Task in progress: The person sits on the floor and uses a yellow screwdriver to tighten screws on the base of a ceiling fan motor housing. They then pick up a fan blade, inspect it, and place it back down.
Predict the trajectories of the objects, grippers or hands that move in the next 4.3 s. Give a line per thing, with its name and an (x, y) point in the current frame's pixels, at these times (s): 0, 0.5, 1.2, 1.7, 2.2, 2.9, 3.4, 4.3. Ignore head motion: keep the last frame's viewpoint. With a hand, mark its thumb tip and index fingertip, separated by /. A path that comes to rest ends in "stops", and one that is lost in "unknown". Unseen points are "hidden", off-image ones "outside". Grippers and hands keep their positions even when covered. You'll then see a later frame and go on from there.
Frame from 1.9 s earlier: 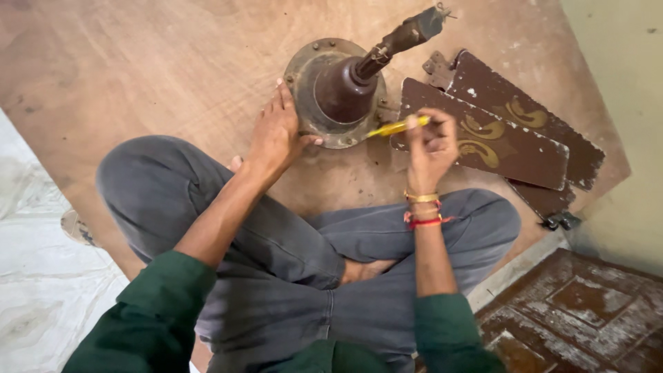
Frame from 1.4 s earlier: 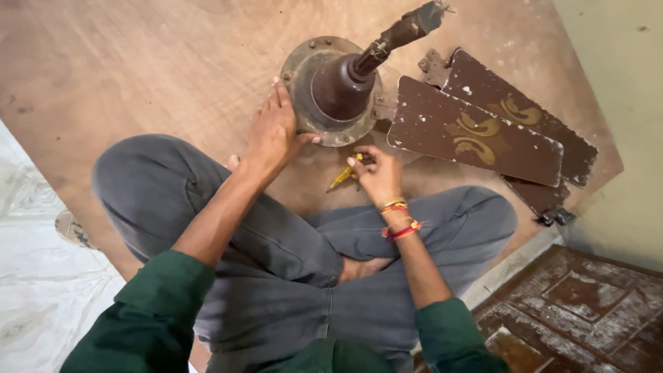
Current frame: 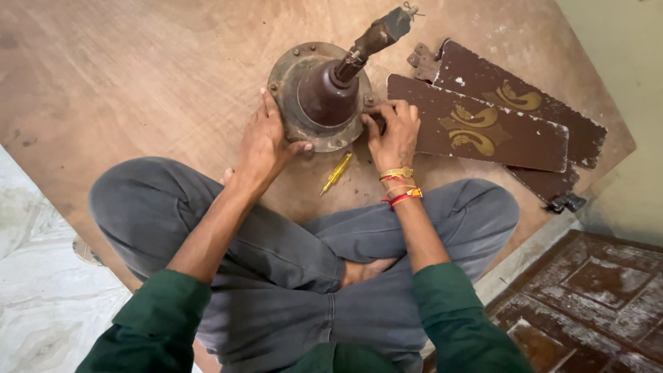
small metal screw: (366, 116) (363, 114) (367, 112) (365, 112) (369, 112) (368, 112) (345, 138) (336, 148)
left hand: (309, 148)/(261, 87) (309, 147)/(261, 88) (308, 148)/(261, 87) (308, 148)/(260, 89) (308, 148)/(261, 89) (308, 148)/(259, 88) (309, 156)/(260, 92) (332, 154)/(334, 141)
right hand: (366, 117)/(370, 110) (364, 118)/(370, 110) (371, 118)/(368, 107) (367, 116)/(368, 108) (375, 129)/(369, 106) (371, 114)/(375, 103) (351, 141)/(344, 139) (342, 153)/(332, 152)

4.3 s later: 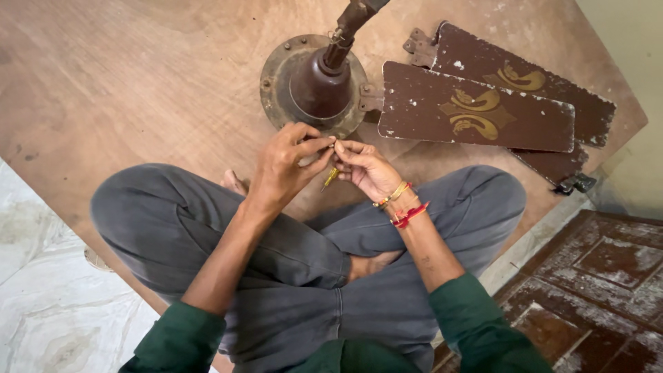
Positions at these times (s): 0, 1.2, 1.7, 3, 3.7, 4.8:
brown fan blade with gold motif: (474, 111) (474, 111) (474, 111) (474, 111) (474, 111) (486, 120)
small metal screw: (334, 144) (331, 150) (331, 148) (329, 147) (331, 172) (338, 163)
small metal screw: (367, 89) (367, 92) (367, 90) (379, 91) (356, 169) (359, 164)
left hand: (329, 151)/(330, 137) (326, 154)/(326, 144) (325, 152)/(326, 144) (324, 153)/(325, 141) (332, 178)/(325, 174) (329, 152)/(323, 144)
right hand: (341, 148)/(331, 148) (366, 91)/(378, 91) (366, 92)/(376, 82) (376, 95)/(380, 88) (352, 171)/(356, 167) (425, 137)/(429, 113)

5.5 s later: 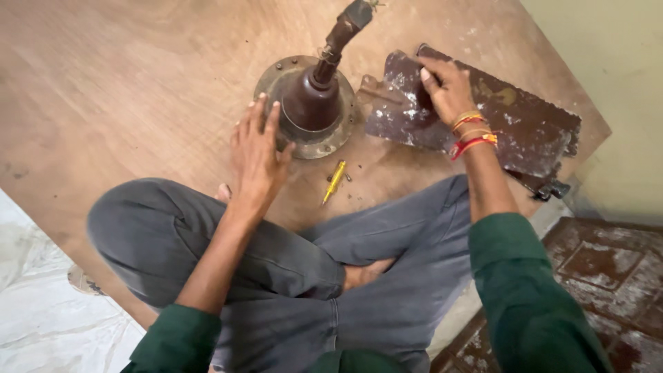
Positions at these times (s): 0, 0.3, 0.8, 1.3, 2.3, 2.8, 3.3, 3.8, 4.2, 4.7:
brown fan blade with gold motif: (466, 119) (473, 108) (488, 122) stops
small metal screw: (348, 177) (348, 177) (348, 177) (348, 177) (361, 124) (354, 116) (352, 117) stops
right hand: (423, 73)/(415, 60) (399, 85)/(400, 85) (448, 75)/(451, 74) (383, 139)/(384, 129) (362, 129)/(361, 120) (356, 117)/(355, 107) (355, 116)/(353, 110) (344, 121)/(370, 123) (349, 119)/(356, 112) (347, 119)/(354, 113)

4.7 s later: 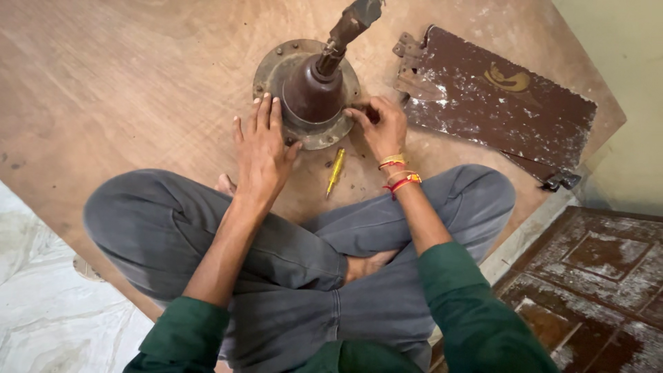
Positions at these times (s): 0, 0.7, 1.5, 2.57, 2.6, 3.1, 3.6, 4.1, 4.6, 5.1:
small metal screw: (328, 165) (328, 165) (328, 165) (328, 165) (328, 165) (328, 162) (344, 127) (361, 91) (359, 94) (355, 93)
right hand: (350, 111)/(357, 104) (356, 111)/(356, 102) (357, 110)/(355, 103) (353, 109)/(373, 127) (352, 112)/(372, 131) (335, 169)/(334, 165) (335, 171)/(327, 162) (365, 92)/(365, 90) (362, 95)/(362, 89) (355, 92)/(367, 91)

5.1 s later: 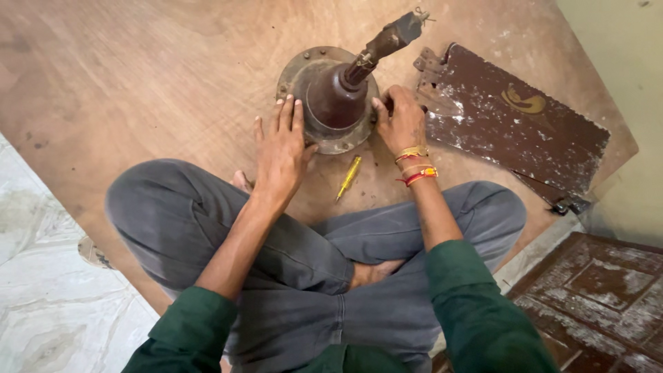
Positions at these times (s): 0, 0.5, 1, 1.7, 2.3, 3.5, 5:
yellow screwdriver: (349, 178) (349, 178) (349, 178) (349, 178) (396, 143) (405, 113) (397, 114)
right hand: (375, 101)/(386, 101) (373, 100)/(388, 112) (371, 97)/(384, 107) (386, 120)/(390, 130) (394, 141)/(406, 118) (398, 110)/(420, 97) (395, 111)/(408, 84)

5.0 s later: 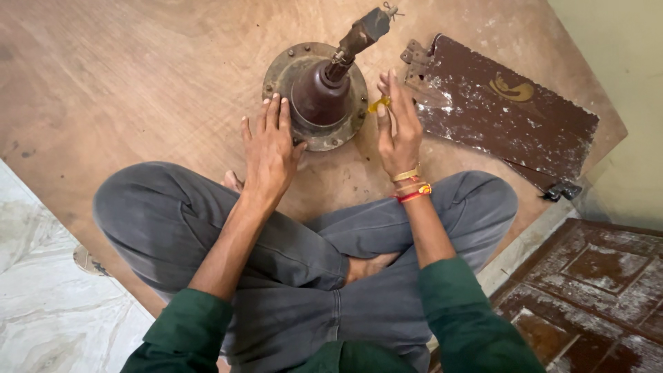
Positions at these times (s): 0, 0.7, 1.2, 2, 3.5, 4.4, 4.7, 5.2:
yellow screwdriver: (378, 106) (378, 103) (374, 106) (375, 102) (381, 90) (375, 87) stops
right hand: (380, 104)/(391, 76) (370, 98)/(383, 75) (373, 106)/(381, 83) (383, 100)/(388, 80) (386, 87)/(399, 71) (383, 81)/(391, 57) (365, 81)/(381, 60) (373, 78)/(390, 69)

